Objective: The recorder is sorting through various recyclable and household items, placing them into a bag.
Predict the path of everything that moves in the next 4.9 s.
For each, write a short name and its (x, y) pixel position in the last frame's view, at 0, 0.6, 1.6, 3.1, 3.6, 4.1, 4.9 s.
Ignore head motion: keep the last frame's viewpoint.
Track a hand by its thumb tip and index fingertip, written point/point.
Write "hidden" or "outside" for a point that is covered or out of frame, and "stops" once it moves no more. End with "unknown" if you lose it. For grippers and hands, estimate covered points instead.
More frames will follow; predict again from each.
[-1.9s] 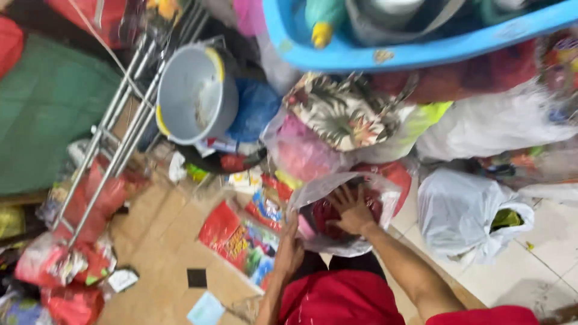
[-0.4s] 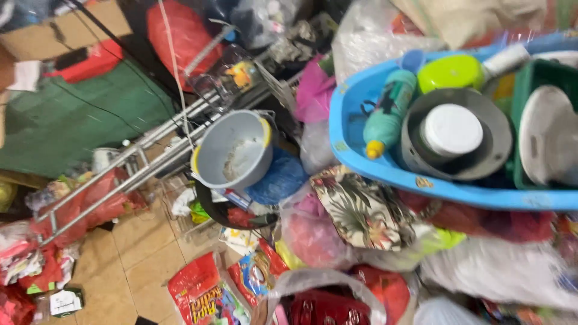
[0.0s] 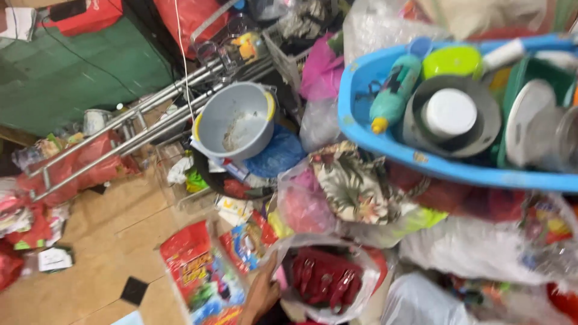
translucent white plastic bag: (327, 278) (332, 246) (335, 253) (314, 252) (317, 247) (320, 251) (336, 252)
dark red handbag: (325, 278) (337, 246) (337, 259) (320, 255) (321, 252) (323, 256) (336, 255)
white oval dish: (528, 120) (528, 120) (528, 120) (528, 120) (551, 79) (431, 88) (298, 98)
dark green plastic tray: (528, 108) (528, 108) (528, 108) (528, 108) (527, 80) (424, 88) (309, 96)
clear round plastic container: (555, 140) (555, 140) (555, 140) (555, 140) (555, 140) (555, 140) (570, 89)
left hand: (272, 284)/(274, 250) (281, 255)/(284, 222) (291, 268)/(302, 233) (266, 251)/(269, 216) (269, 250)/(272, 216) (271, 252)/(274, 219) (282, 255)/(283, 222)
right hand: (516, 184)/(527, 163) (325, 274)/(329, 257) (284, 258)/(292, 235) (492, 160)/(495, 142) (531, 109)/(561, 95) (480, 61)/(493, 52) (543, 108)/(553, 104)

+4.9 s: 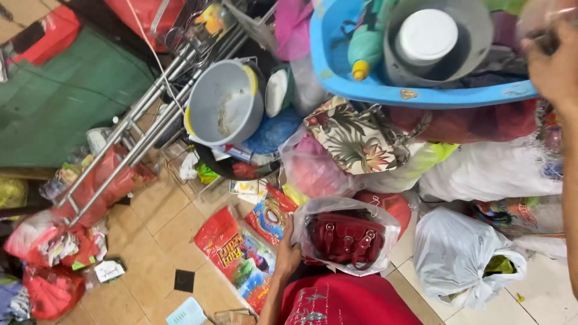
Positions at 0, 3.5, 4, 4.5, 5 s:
translucent white plastic bag: (345, 235) (316, 245) (341, 225) (338, 226) (336, 225)
dark red handbag: (346, 238) (324, 250) (341, 229) stops
clear round plastic container: (546, 23) outside hidden hidden hidden
small clear plastic cup: hidden hidden (428, 191) (306, 237) hidden
left hand: (293, 249)/(288, 217) (269, 274)/(263, 248) (293, 243)/(289, 211) (295, 249)/(290, 216) (296, 252)/(293, 218)
right hand: (523, 48)/(533, 41) outside (416, 200)/(422, 186) (311, 236)/(315, 237) (310, 249)/(312, 244)

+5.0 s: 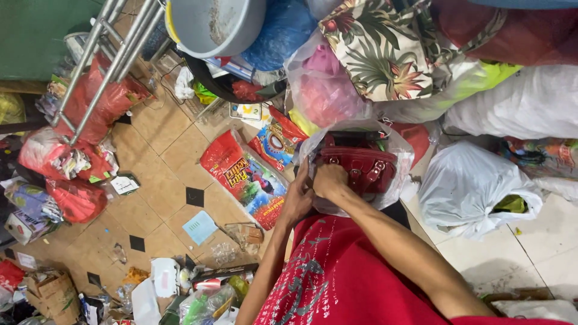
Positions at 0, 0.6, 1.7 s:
translucent white plastic bag: (356, 166) (357, 168) (339, 171)
dark red handbag: (359, 169) (361, 167) (348, 173)
left hand: (309, 193)/(307, 157) (310, 191)/(306, 158) (297, 188)/(288, 157)
right hand: (323, 186)/(326, 181) (323, 183)/(314, 174) outside

